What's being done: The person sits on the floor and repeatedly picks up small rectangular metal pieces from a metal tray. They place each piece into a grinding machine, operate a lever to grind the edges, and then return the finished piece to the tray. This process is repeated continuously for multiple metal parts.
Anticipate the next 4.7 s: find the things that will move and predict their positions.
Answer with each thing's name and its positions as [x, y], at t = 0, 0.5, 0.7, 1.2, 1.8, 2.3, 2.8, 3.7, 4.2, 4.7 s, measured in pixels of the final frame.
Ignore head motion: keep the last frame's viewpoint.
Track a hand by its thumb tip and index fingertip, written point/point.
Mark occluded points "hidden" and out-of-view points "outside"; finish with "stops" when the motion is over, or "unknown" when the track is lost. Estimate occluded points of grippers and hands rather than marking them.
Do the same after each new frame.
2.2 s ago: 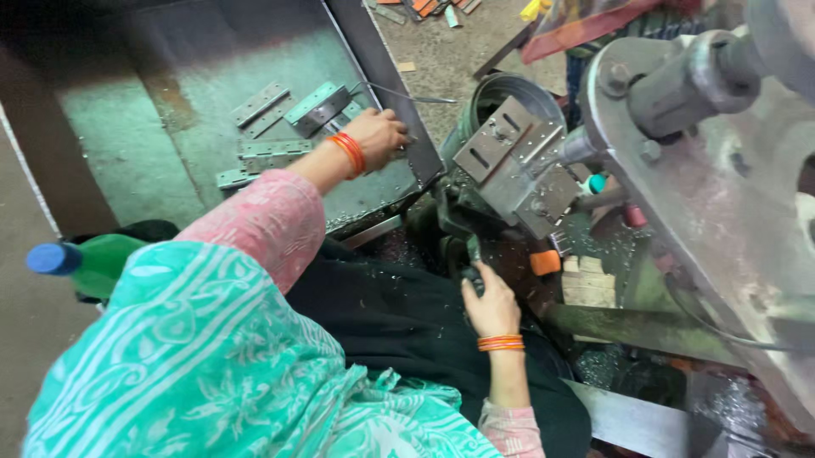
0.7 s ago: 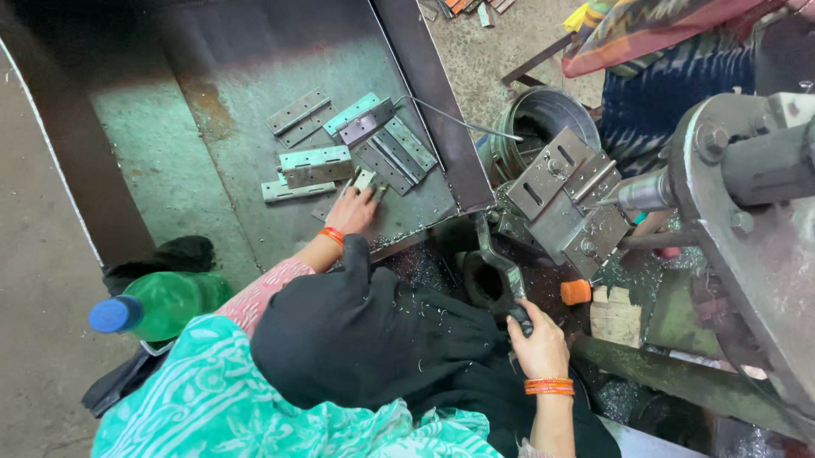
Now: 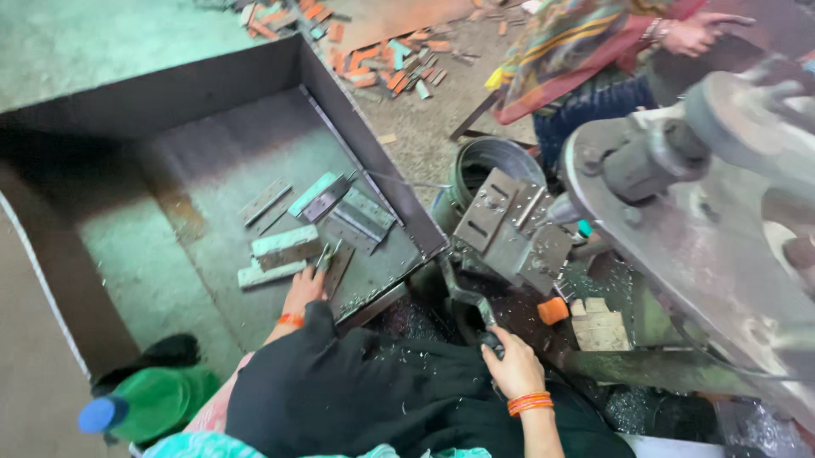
bent metal lever with black grip: [488, 321] [475, 313] [469, 317] [464, 289] [470, 274] [481, 273] [469, 287] [473, 273] [481, 268] [461, 295]
steel hinge: [528, 210] [528, 210] [528, 210] [528, 210] [528, 210] [563, 175] [573, 167] hidden hidden hidden
steel hinge: [327, 261] [298, 294] [293, 286] [382, 215] [489, 199] [507, 199] [518, 196] [518, 177] [530, 166] [530, 169]
left hand: [325, 294]/[325, 264] [296, 297]/[283, 270] [284, 279]/[279, 255] [360, 210]/[368, 187] [465, 254]/[478, 228] [473, 240]/[501, 224] [500, 237]/[510, 213] [496, 206]/[493, 203] [503, 200]/[500, 193] [505, 200]/[500, 192]
right hand: [483, 347]/[491, 327] [471, 347]/[477, 326] [465, 352]/[470, 333] [455, 326]/[470, 299] [458, 309]/[473, 279] [466, 310]/[488, 278] [449, 329]/[477, 292] [463, 308]/[476, 281] [468, 304]/[480, 281] [443, 333]/[453, 310]

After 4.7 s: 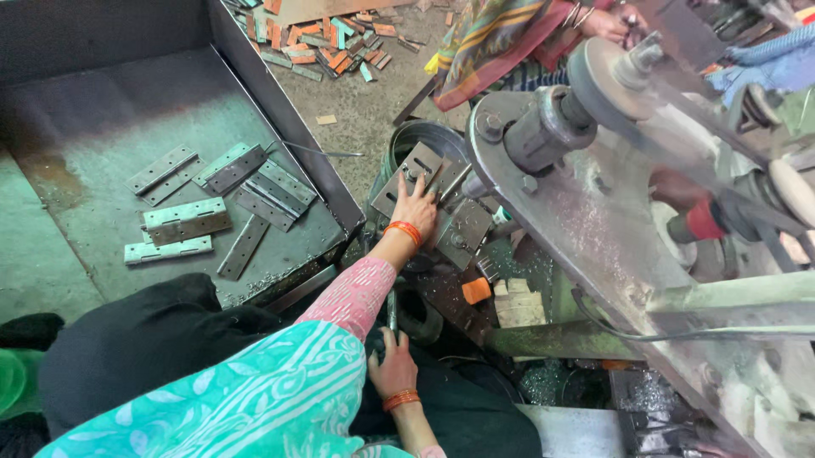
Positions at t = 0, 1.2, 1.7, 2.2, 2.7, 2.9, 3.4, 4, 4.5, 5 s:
bent metal lever with black grip: [392, 312] [410, 289] [409, 313] [409, 313] [396, 298] [393, 298] [396, 289] [401, 284] [397, 299] [400, 291]
steel hinge: [452, 186] [430, 237] [453, 240] [428, 218] [429, 214] [432, 204] [439, 192] [444, 181] stops
left hand: [431, 216]/[427, 209] [410, 238]/[410, 229] [404, 222]/[402, 203] [402, 246]/[406, 236] [408, 240]/[407, 234] [414, 227]/[413, 219] [421, 220]/[420, 211] [426, 216]/[423, 208] stops
right hand: [373, 352]/[384, 328] [418, 294]/[435, 273] [472, 261]/[480, 254] [403, 301]/[412, 277] [382, 337]/[395, 308] [377, 336]/[388, 311] [387, 319]/[401, 298] [390, 316]/[404, 298] [378, 331]/[395, 309] [384, 327]/[398, 307]

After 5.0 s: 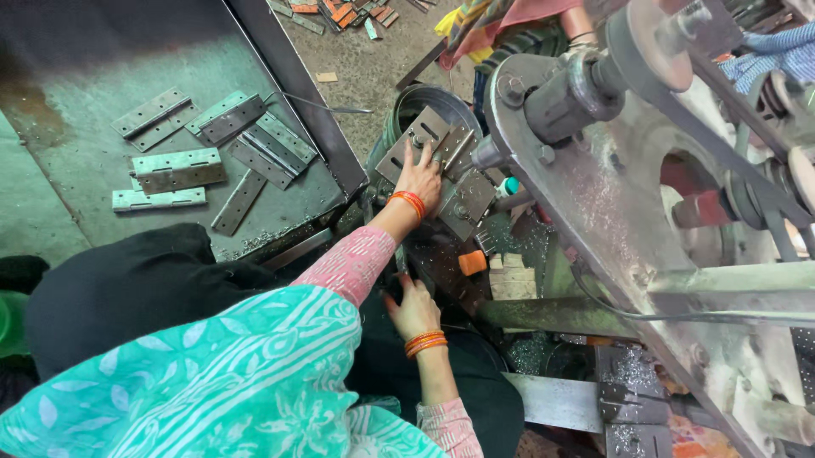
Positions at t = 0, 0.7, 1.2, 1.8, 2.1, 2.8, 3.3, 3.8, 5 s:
bent metal lever with black grip: [401, 262] [403, 269] [403, 261] [405, 261] [407, 261] [405, 259] [390, 276] [400, 260] [402, 261]
steel hinge: [238, 202] [238, 202] [251, 197] [260, 183] [349, 166] [438, 188] [436, 181] [438, 180] [452, 170]
left hand: [435, 188]/[432, 176] [375, 189]/[372, 171] [264, 199]/[259, 190] [259, 194]/[242, 180] [329, 174]/[320, 141] [410, 225]/[409, 201] [411, 209]/[410, 202] [412, 207]/[411, 194] [419, 197]/[424, 181]

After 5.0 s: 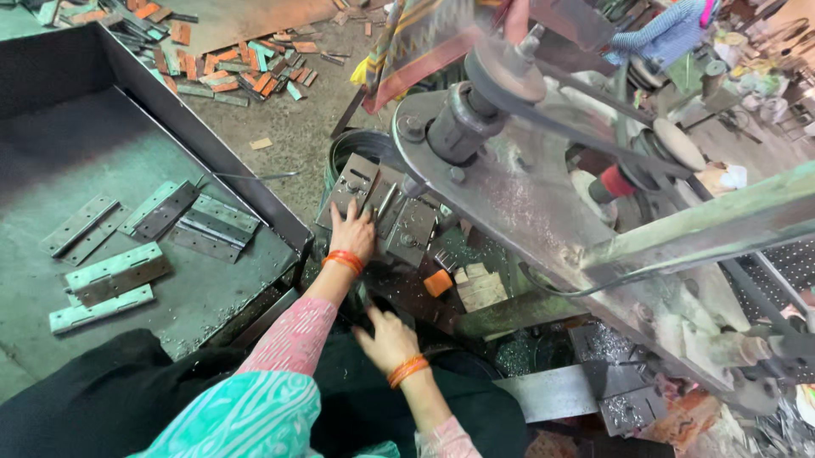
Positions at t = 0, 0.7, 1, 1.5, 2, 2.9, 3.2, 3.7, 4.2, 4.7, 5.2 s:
bent metal lever with black grip: [364, 298] [357, 295] [356, 319] [361, 300] [361, 301] [352, 320] [361, 313] [362, 306] [375, 314] [375, 314] [360, 297]
steel hinge: [385, 204] [385, 195] [395, 194] [396, 187] [397, 183] [397, 183] [399, 183] [375, 230] [380, 243] [386, 236] [381, 222]
left hand: [370, 232]/[372, 215] [369, 233]/[368, 229] [377, 230]/[376, 225] [381, 215]/[379, 205] [382, 214]/[380, 207] [383, 213]/[381, 206] [382, 214]/[380, 207] [351, 265]/[351, 254] [355, 241]/[357, 230] [359, 235]/[355, 211] [361, 253]/[359, 243]
right hand: [357, 331]/[369, 307] [350, 323]/[365, 305] [342, 359]/[352, 335] [357, 333]/[370, 311] [353, 332]/[366, 316] [340, 356]/[348, 338] [347, 350]/[357, 333] [350, 333]/[363, 313] [399, 279]/[413, 260] [387, 266]/[388, 253] [353, 339]/[365, 303]

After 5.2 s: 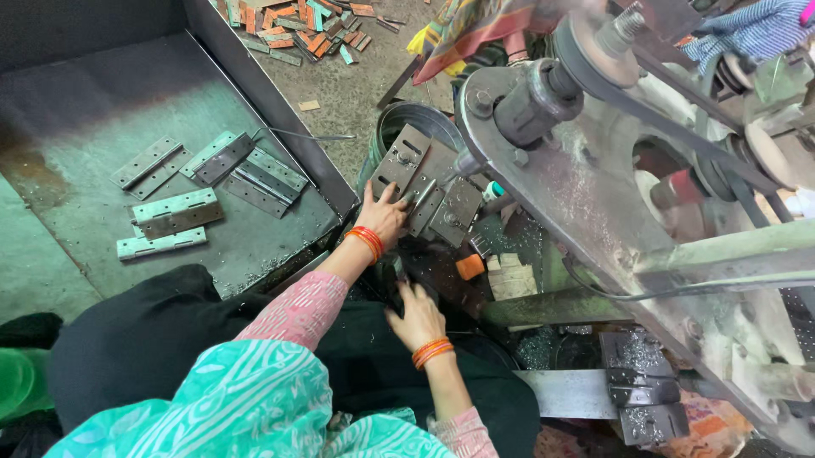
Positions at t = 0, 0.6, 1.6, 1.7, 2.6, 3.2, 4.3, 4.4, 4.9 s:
bent metal lever with black grip: [400, 272] [387, 288] [386, 289] [389, 286] [399, 266] [396, 271] [393, 293] [394, 288] [401, 278]
steel hinge: [423, 201] [421, 197] [427, 179] [428, 177] [437, 163] [437, 165] [439, 171] [436, 166] [439, 163]
left hand: [400, 230]/[399, 219] [401, 226]/[399, 219] [407, 209]/[407, 202] [405, 210]/[405, 204] [417, 199]/[414, 195] [422, 188]/[419, 183] [423, 189]/[424, 176] [420, 192]/[422, 178] [322, 202]/[316, 188]
right hand: [387, 311]/[401, 279] [374, 327]/[383, 306] [370, 329]/[380, 305] [374, 327]/[383, 303] [393, 297]/[404, 276] [389, 304]/[399, 279] [373, 334]/[383, 311] [376, 328]/[385, 305] [394, 310]/[402, 289]

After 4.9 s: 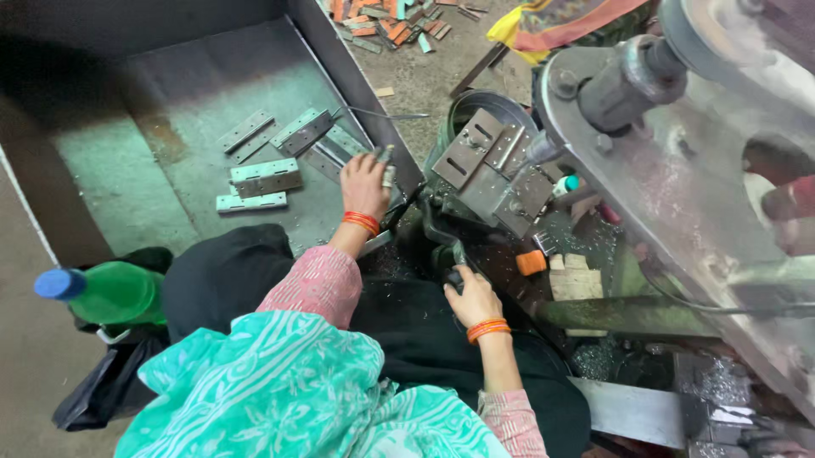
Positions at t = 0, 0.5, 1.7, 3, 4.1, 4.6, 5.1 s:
bent metal lever with black grip: [457, 256] [456, 249] [455, 253] [453, 253] [442, 266] [451, 249] [452, 248]
steel hinge: [331, 160] [332, 154] [343, 194] [490, 170] [491, 169] [494, 157] [498, 156]
left hand: [387, 174]/[383, 160] [347, 177]/[349, 158] [345, 183]/[352, 172] [490, 212]/[495, 174] [472, 200]/[469, 184] [473, 186]/[475, 170] [479, 184]/[478, 178]
right hand: [446, 287]/[456, 268] [446, 282]/[455, 263] [443, 286]/[451, 265] [441, 287]/[452, 265] [423, 302]/[435, 281] [441, 278]/[455, 259] [444, 276]/[455, 259]

